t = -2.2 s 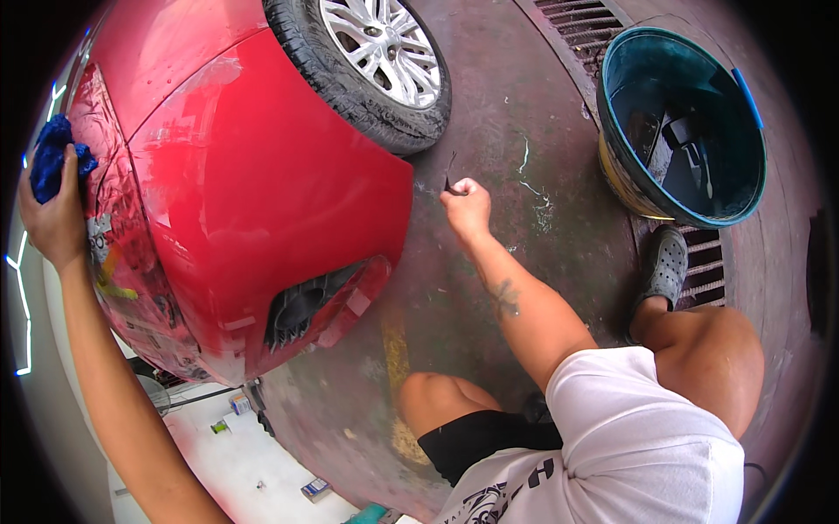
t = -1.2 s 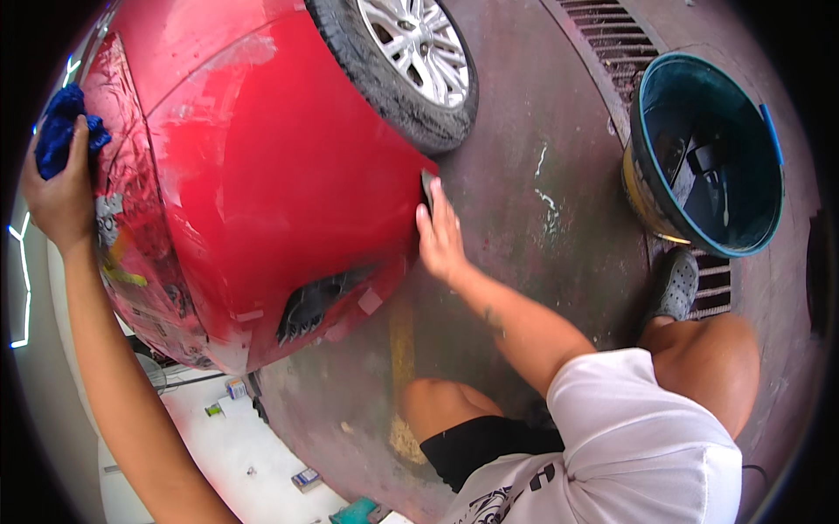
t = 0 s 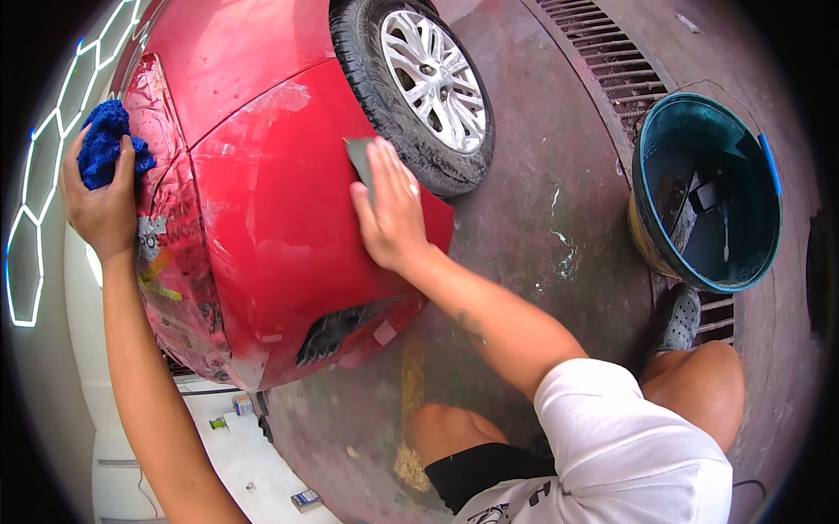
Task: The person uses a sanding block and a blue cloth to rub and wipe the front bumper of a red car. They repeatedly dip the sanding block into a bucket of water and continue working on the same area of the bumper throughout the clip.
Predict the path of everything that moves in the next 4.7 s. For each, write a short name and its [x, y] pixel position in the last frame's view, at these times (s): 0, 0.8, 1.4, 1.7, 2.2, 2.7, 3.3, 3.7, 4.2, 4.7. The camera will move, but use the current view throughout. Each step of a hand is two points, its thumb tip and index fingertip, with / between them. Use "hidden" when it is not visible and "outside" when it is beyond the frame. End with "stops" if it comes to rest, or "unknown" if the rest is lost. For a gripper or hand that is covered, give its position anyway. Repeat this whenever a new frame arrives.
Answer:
blue cloth: [106, 143] [111, 141] [119, 139] [117, 148] [123, 129] [120, 143] [118, 140] [118, 135] [118, 143] [120, 130]
dark gray sanding block: [362, 161] [345, 127] [307, 93] [242, 138] [340, 82] [287, 98] [338, 154] [316, 112] [296, 195] [280, 219]
left hand: [121, 134]/[91, 126] [129, 135]/[96, 123] [136, 145]/[100, 138] [134, 153]/[100, 142] [135, 137]/[99, 127] [137, 146]/[102, 139] [132, 140]/[97, 134] [135, 139]/[98, 134] [138, 145]/[103, 146] [135, 132]/[99, 135]
right hand: [355, 188]/[375, 147] [339, 157]/[356, 110] [304, 131]/[301, 91] [259, 189]/[244, 136] [324, 113]/[339, 71] [281, 143]/[283, 90] [323, 184]/[328, 130] [310, 145]/[314, 94] [279, 259]/[275, 195] [269, 290]/[258, 228]

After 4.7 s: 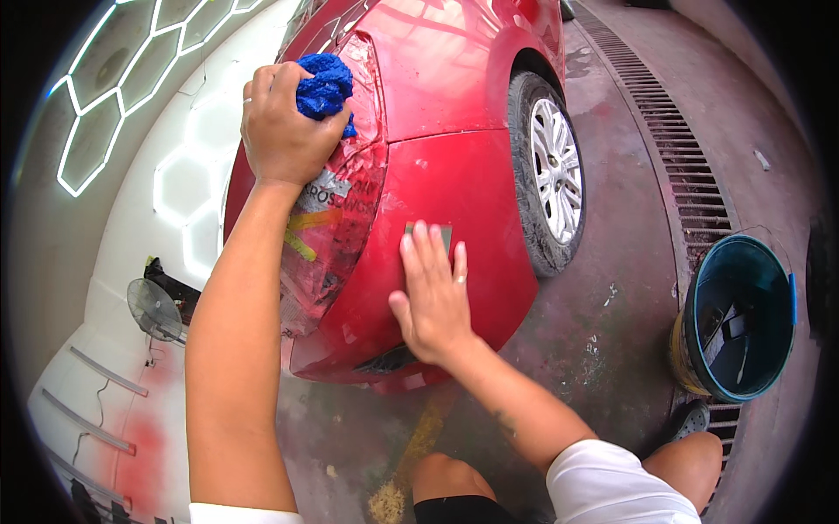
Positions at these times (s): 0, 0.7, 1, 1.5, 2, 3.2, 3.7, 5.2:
blue cloth: [324, 86] [327, 90] [321, 93] [325, 84] [322, 92] [311, 104] [322, 91] [320, 87]
dark gray sanding block: [429, 241] [400, 256] [405, 226] [417, 189] [417, 188] [395, 167] [473, 147] [445, 277]
left hand: [334, 98]/[305, 75] [342, 101]/[310, 81] [335, 106]/[305, 84] [341, 98]/[308, 77] [334, 105]/[304, 81] [323, 116]/[296, 92] [338, 104]/[305, 78] [337, 98]/[303, 76]
right hand: [391, 294]/[407, 239] [363, 309]/[371, 253] [363, 277]/[380, 218] [375, 230]/[397, 174] [371, 236]/[394, 180] [392, 221]/[383, 169] [470, 185]/[473, 144] [421, 320]/[432, 275]

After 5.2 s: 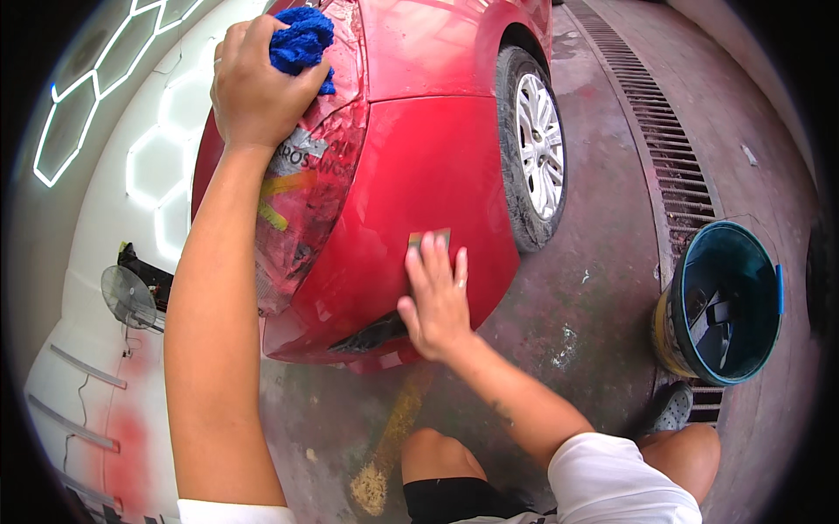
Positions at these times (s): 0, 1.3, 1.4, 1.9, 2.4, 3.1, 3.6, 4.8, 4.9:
blue cloth: [302, 41] [324, 78] [318, 67] [306, 43] [298, 49] [294, 50] [288, 48] [291, 46] [281, 50]
dark gray sanding block: [429, 245] [384, 180] [381, 217] [392, 209] [400, 116] [397, 118] [465, 114] [493, 124] [487, 116]
left hand: [318, 53]/[284, 28] [319, 51]/[285, 27] [319, 57]/[284, 36] [313, 44]/[274, 24] [313, 58]/[280, 33] [305, 68]/[277, 41] [300, 62]/[271, 34] [297, 56]/[266, 30] [293, 56]/[262, 32]
right hand: [402, 292]/[415, 243] [350, 235]/[368, 175] [343, 278]/[357, 218] [355, 268]/[372, 208] [354, 165]/[385, 112] [355, 163]/[380, 113] [429, 152]/[448, 110] [474, 150]/[492, 115] [473, 140]/[490, 106]

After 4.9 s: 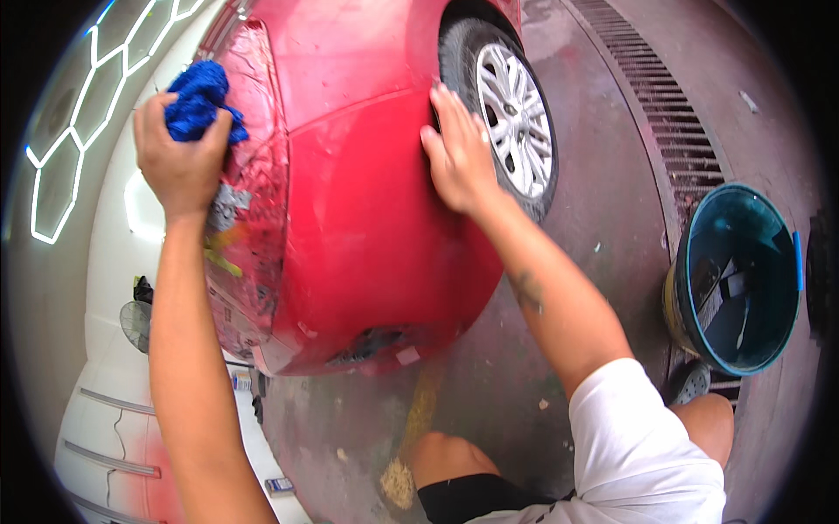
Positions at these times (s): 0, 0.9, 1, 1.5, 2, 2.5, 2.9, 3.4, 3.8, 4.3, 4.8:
blue cloth: [198, 102] [200, 98] [199, 104] [194, 103] [184, 111] [180, 106] [767, 209] [745, 243] [731, 260] [718, 275] [650, 223]
dark gray sanding block: [437, 103] [433, 98] [420, 98] [427, 142] [431, 162] [708, 196] hidden hidden hidden hidden hidden
left hand: [212, 104]/[174, 93] [215, 105]/[177, 94] [214, 109]/[177, 97] [210, 107]/[171, 95] [204, 109]/[168, 98] [201, 114]/[182, 98] [736, 214]/[753, 170] [704, 310]/[711, 274] [687, 290]/[688, 280] [710, 278]/[708, 255] [635, 202]/[646, 192]
right hand: [426, 134]/[440, 92] [426, 133]/[431, 90] [409, 141]/[418, 96] [428, 186]/[432, 145] [429, 200]/[446, 160] [704, 171]/[701, 173] [738, 272]/[727, 252] [732, 275]/[730, 256] [727, 282]/[724, 273] [724, 295]/[728, 281] [737, 249]/[739, 238]

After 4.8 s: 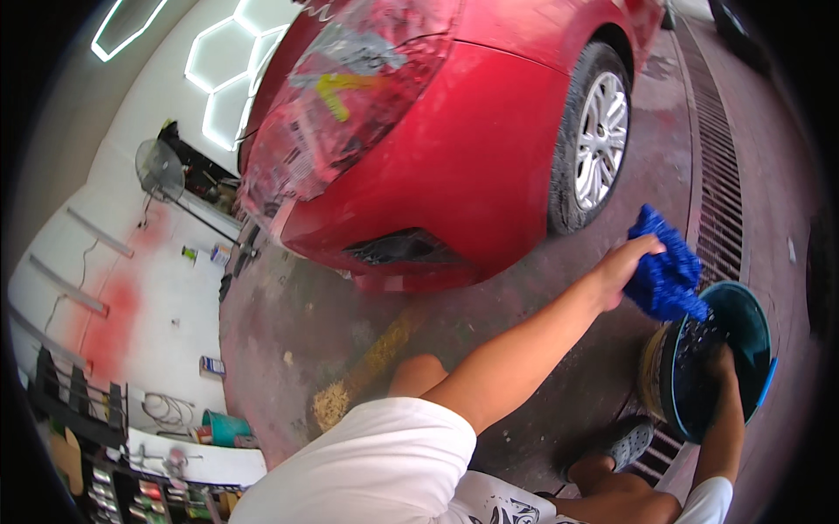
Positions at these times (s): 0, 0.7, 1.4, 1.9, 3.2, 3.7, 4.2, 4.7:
blue cloth: [663, 271] [546, 351] [551, 153] outside outside outside outside outside
dark gray sanding block: hidden hidden [724, 276] [490, 142] [507, 156] [530, 101] [527, 124] [510, 184]
left hand: [660, 248]/[670, 248] [537, 328]/[566, 327] [576, 154]/[585, 134] outside [419, 16]/outside [409, 18]/outside [409, 12]/outside [415, 10]/outside
right hand: [709, 354]/[715, 347] [701, 373]/[695, 371] [730, 261]/[728, 237] [450, 172]/[480, 136] [470, 184]/[500, 149] [492, 136]/[523, 109] [500, 153]/[526, 128] [485, 192]/[515, 165]

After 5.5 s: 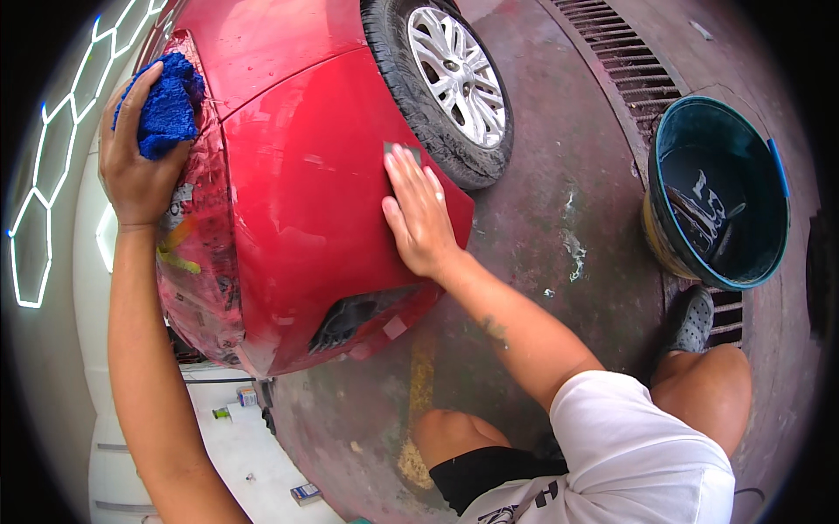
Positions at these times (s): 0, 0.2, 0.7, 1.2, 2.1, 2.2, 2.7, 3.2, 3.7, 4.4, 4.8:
dark gray sanding block: [400, 160] [408, 179] [416, 153] [378, 93] [363, 73] [381, 103] [345, 71] [338, 62] [322, 124] [307, 204] [291, 93]
right hand: [391, 206]/[394, 162] [380, 219]/[393, 170] [386, 178]/[410, 142] [365, 133]/[380, 94] [360, 111]/[369, 70] [371, 130]/[381, 85] [346, 119]/[349, 70] [333, 102]/[336, 61] [321, 189]/[320, 131] [297, 277]/[294, 214] [293, 126]/[298, 82]

